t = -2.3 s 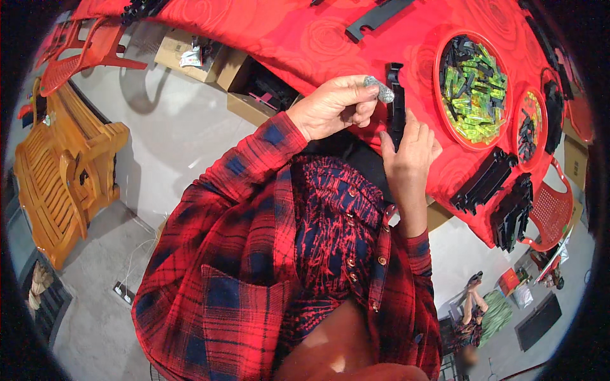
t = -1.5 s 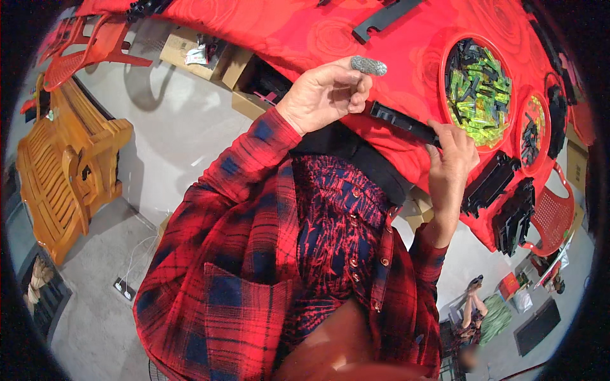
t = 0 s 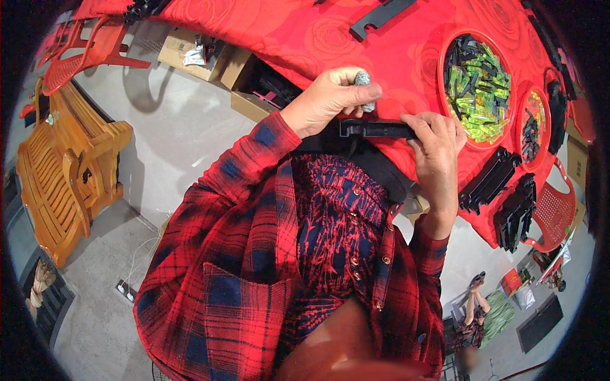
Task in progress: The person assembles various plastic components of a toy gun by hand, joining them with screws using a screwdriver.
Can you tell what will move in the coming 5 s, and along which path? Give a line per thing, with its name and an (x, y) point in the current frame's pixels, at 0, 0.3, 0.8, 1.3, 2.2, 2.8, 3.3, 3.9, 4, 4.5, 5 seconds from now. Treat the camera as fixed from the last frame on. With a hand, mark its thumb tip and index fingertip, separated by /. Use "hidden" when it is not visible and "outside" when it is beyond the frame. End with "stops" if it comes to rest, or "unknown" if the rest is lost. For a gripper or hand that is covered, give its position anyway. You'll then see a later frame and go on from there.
long black plastic toy gun slide: (383, 130) (381, 133) (381, 135) (386, 122) (395, 99) (404, 94) (404, 95) (390, 94) (381, 93) (244, 116) (286, 92)
left hand: (379, 88)/(366, 99) (351, 71)/(348, 103) (349, 56)/(343, 102) (380, 90)/(383, 100) (367, 85)/(386, 108) (381, 100)/(385, 111) (377, 100)/(382, 96) (358, 101)/(360, 88) (350, 102)/(352, 88) (227, 130)/(239, 135) (279, 79)/(284, 90)

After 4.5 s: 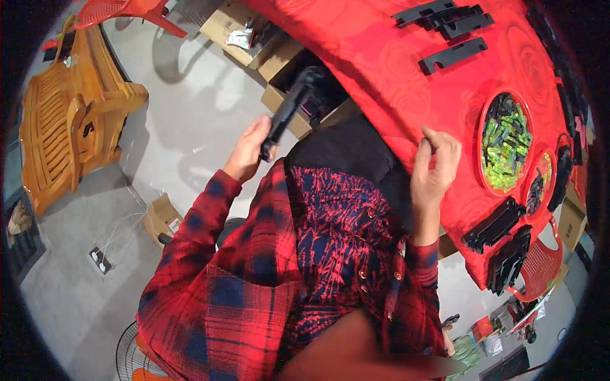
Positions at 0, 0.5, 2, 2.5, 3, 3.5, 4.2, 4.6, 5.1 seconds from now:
long black plastic toy gun slide: (289, 110) (318, 99) hidden hidden hidden hidden hidden hidden hidden
long black plastic toy gun slide: (454, 55) (454, 55) (475, 54) (473, 75) (457, 114) (454, 130) (452, 127) (453, 124) (453, 121)
small translucent yellow-green plastic insert: hidden hidden hidden hidden (494, 148) (467, 127) (451, 126) (448, 124) hidden
left hand: (267, 118)/(276, 127) (316, 84)/(317, 96) (450, 65)/(451, 47) (451, 85)/(447, 55) (450, 116)/(453, 110) (444, 117)/(453, 121) (441, 116)/(449, 116) (442, 117)/(451, 116) (443, 108)/(453, 111)
right hand: (425, 141)/(426, 129) (434, 140)/(434, 129) (478, 167)/(484, 161) (486, 147)/(497, 150) (489, 147)/(498, 152) (476, 128)/(480, 127) (462, 119)/(463, 120) (456, 126)/(458, 121) (451, 121)/(475, 119)

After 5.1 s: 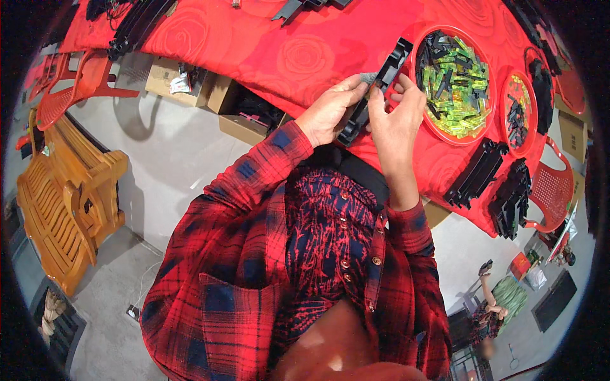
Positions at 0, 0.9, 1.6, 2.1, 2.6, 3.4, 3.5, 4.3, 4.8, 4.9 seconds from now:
long black plastic toy gun slide: (376, 91) (373, 95) (375, 101) (378, 89) (378, 93) (380, 102) (387, 116) (381, 115) (380, 106) (380, 106)
small translucent yellow-green plastic insert: hidden hidden (384, 103) (383, 94) (381, 97) (384, 105) (394, 118) (386, 110) (379, 106) (378, 105)
left hand: (364, 81)/(379, 78) (363, 79)/(382, 81) (336, 49)/(376, 94) (378, 96)/(386, 83) (375, 95)/(386, 86) (334, 68)/(360, 67) (317, 50)/(340, 47) (367, 99)/(389, 112) (365, 100)/(385, 104) (364, 99)/(384, 103)
right hand: (376, 92)/(404, 77) (370, 91)/(376, 87) (400, 134)/(410, 116) (376, 127)/(393, 124) (379, 129)/(393, 127) (394, 141)/(404, 129) (410, 152)/(417, 135) (403, 114)/(417, 101) (377, 109)/(383, 100) (377, 109)/(384, 100)

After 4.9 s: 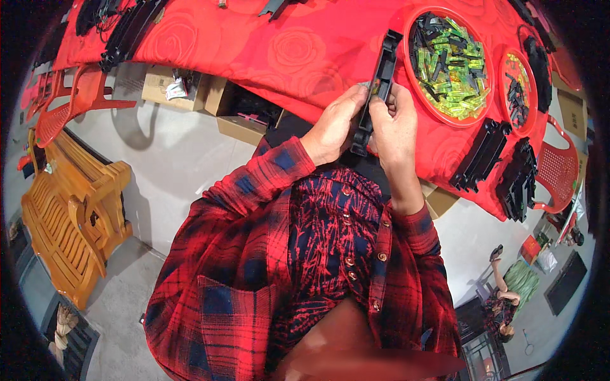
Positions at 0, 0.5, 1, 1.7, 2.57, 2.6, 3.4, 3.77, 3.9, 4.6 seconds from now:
long black plastic toy gun slide: (376, 92) (372, 90) (375, 86) (369, 87) (365, 91) (365, 91) (363, 85) (365, 83) (363, 83) (364, 69)
left hand: (358, 86)/(380, 88) (351, 82)/(377, 95) (350, 83)/(368, 90) (350, 77)/(376, 95) (348, 76)/(374, 103) (348, 76)/(373, 102) (346, 82)/(355, 86) (347, 79)/(352, 77) (345, 75)/(354, 83) (354, 61)/(362, 79)
right hand: (373, 95)/(379, 86) (363, 98)/(369, 92) (371, 87)/(369, 89) (363, 95)/(361, 84) (379, 88)/(369, 78) (379, 88)/(369, 78) (361, 90)/(360, 94) (354, 95)/(358, 92) (358, 94)/(361, 85) (439, 54)/(448, 54)

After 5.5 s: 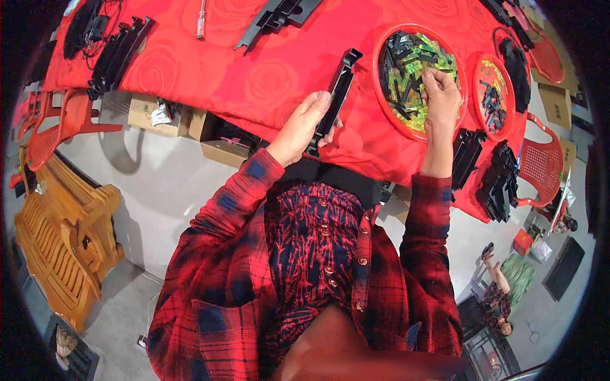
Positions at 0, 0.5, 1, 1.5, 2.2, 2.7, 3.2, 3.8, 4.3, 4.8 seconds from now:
long black plastic toy gun slide: (334, 101) (341, 108) (345, 111) (345, 112) (342, 110) (339, 102) (346, 118) (351, 117) stops
small black plastic strip: (425, 69) (389, 91) (377, 105) (369, 111) (357, 116) (355, 118) (374, 114) (369, 112) (351, 118) (352, 118)
left hand: (322, 92)/(338, 106) (331, 97)/(341, 112) (334, 99)/(348, 116) (336, 99)/(349, 115) (357, 128)/(354, 107) (356, 124)/(345, 97) (342, 107)/(358, 118) (335, 102)/(359, 115) (340, 111)/(355, 119) (341, 110)/(355, 118)
right hand: (424, 70)/(423, 71) (403, 83)/(400, 81) (390, 96)/(384, 91) (380, 106)/(378, 95) (363, 115)/(376, 88) (362, 121)/(370, 92) (385, 104)/(382, 98) (385, 104)/(383, 100) (360, 106)/(360, 107) (361, 106)/(363, 108)

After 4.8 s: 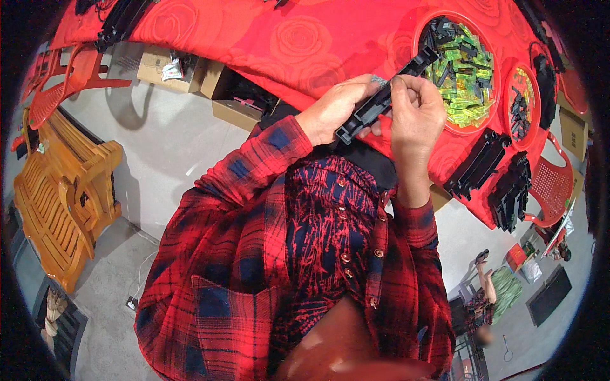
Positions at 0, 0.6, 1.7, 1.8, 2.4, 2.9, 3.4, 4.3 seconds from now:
long black plastic toy gun slide: (384, 96) (383, 97) (374, 101) (367, 100) (362, 105) (362, 102) (371, 102) (373, 108)
small black plastic strip: (384, 92) (389, 89) (374, 97) (367, 97) (364, 103) hidden hidden hidden
left hand: (374, 82)/(387, 93) (374, 83)/(387, 96) (374, 102)/(378, 104) (368, 107)/(369, 105) (358, 114)/(360, 109) (358, 108)/(363, 102) (364, 106)/(361, 110) (367, 110)/(366, 103)
right hand: (395, 82)/(397, 84) (405, 79)/(403, 82) (384, 89)/(385, 91) (377, 89)/(378, 91) (396, 88)/(409, 78) (369, 96)/(381, 74) (369, 107)/(393, 83) (361, 122)/(387, 103)

